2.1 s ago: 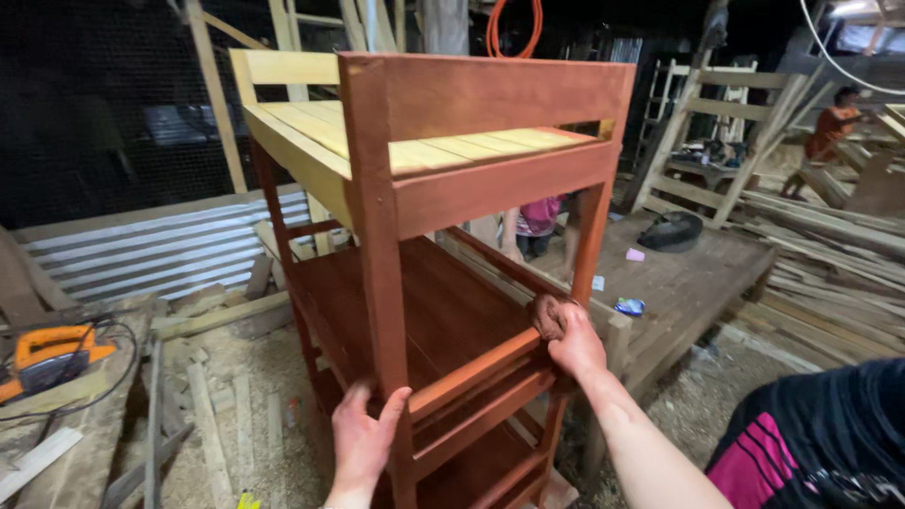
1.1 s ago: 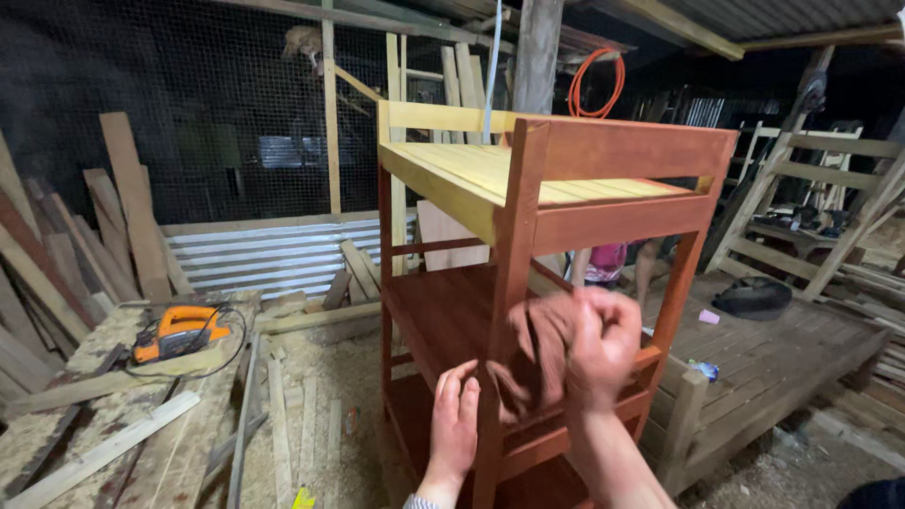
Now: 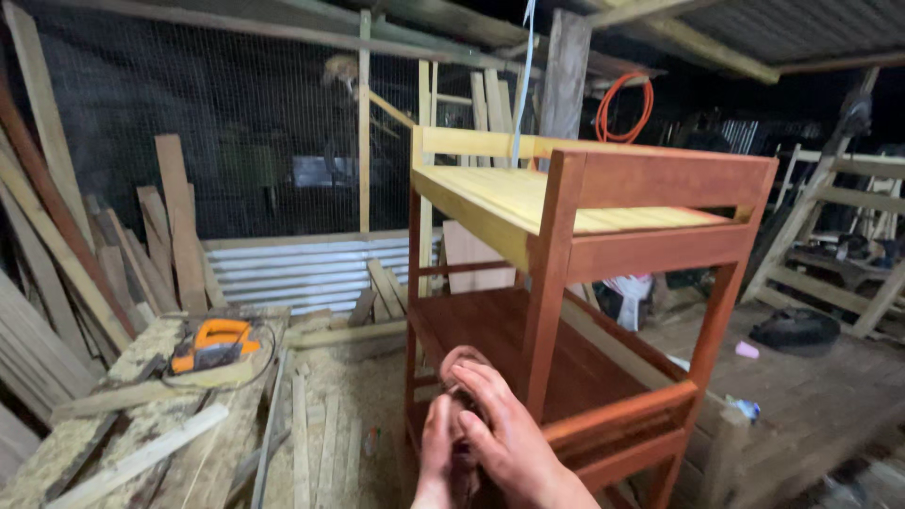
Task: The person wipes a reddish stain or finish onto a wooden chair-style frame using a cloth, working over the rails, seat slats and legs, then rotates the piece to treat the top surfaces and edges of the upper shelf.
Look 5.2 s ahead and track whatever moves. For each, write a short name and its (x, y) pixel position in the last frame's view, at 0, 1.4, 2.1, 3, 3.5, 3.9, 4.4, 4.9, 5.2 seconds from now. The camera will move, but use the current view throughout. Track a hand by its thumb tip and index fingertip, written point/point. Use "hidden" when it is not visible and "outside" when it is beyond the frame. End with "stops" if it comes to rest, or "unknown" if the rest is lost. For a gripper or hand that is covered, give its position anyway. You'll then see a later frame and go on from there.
reddish-brown stained cloth: (462, 389) (596, 254) (571, 244) (521, 252) (603, 264) (554, 277) (588, 252) (562, 283) (614, 273)
left hand: (444, 394)/(470, 387) (602, 295)/(589, 257) (565, 257)/(561, 229) (598, 248)/(615, 241) (600, 267)/(611, 253) (645, 279)/(652, 261) (594, 252)/(589, 230) (625, 287)/(628, 275) (603, 270)/(616, 251)
right hand: (466, 422)/(462, 373) (629, 203)/(646, 182) (628, 193)/(647, 169) (705, 216)/(724, 203) (689, 218)/(707, 204) (685, 211)/(704, 195) (676, 223)/(675, 206) (667, 285)/(691, 260) (719, 275)/(745, 281)

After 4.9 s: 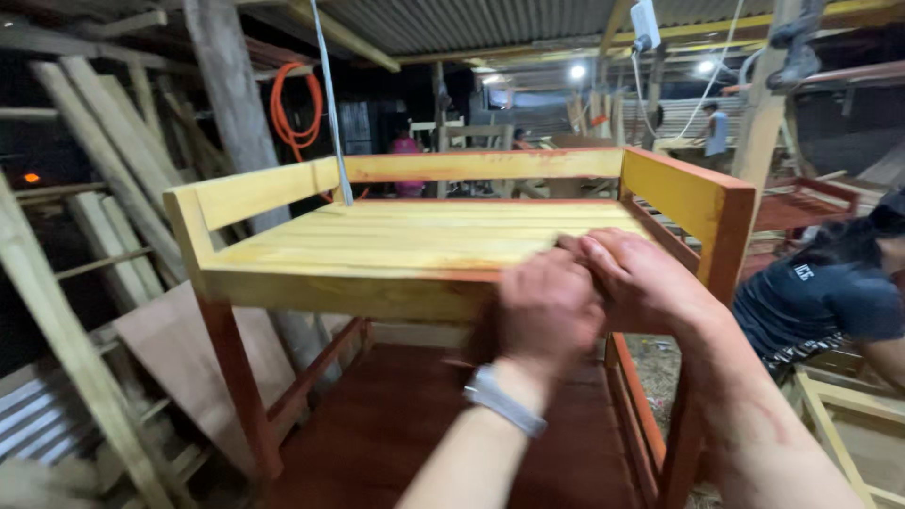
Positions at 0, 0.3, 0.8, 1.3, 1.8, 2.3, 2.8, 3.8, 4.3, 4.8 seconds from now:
reddish-brown stained cloth: (495, 322) (543, 284) (484, 317) (473, 282) (417, 271) (432, 275) (416, 266) (525, 315) (524, 311) (552, 274)
left hand: (572, 294)/(569, 282) (526, 286)/(531, 262) (563, 285)/(551, 260) (496, 290)/(462, 260) (438, 272)/(422, 260) (449, 303)/(426, 260) (449, 273)/(435, 253) (546, 356)/(546, 332) (506, 324)/(535, 287) (410, 261)/(411, 255)
right hand: (580, 273)/(575, 242) (621, 247)/(616, 243) (581, 268)/(595, 277) (574, 263)/(581, 275) (601, 252)/(618, 274) (558, 251)/(571, 248) (567, 253)/(580, 253) (548, 242)/(551, 241) (502, 332)/(553, 281) (513, 281)/(517, 260)

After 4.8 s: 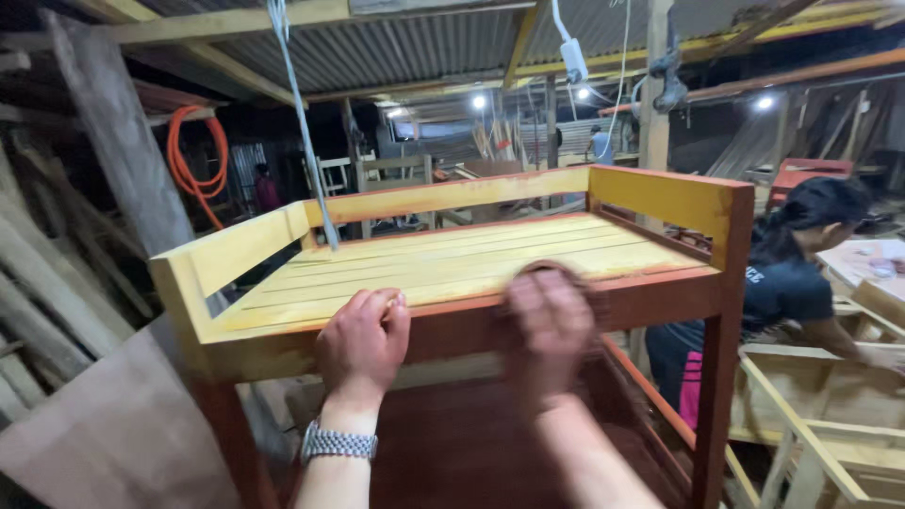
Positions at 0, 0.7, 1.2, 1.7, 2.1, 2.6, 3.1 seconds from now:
reddish-brown stained cloth: (549, 290) (674, 282) (554, 322) (547, 286) (639, 292) (571, 283) (363, 301)
left hand: (399, 301)/(394, 295) (396, 304)/(397, 292) (379, 306)/(383, 303) (378, 307)/(384, 300) (363, 312)/(374, 308) (404, 313)/(405, 292) (236, 304)/(258, 319)
right hand: (509, 303)/(514, 281) (634, 304)/(645, 276) (544, 320)/(547, 296) (540, 299)/(529, 288) (622, 300)/(631, 279) (561, 302)/(565, 278) (357, 324)/(336, 296)

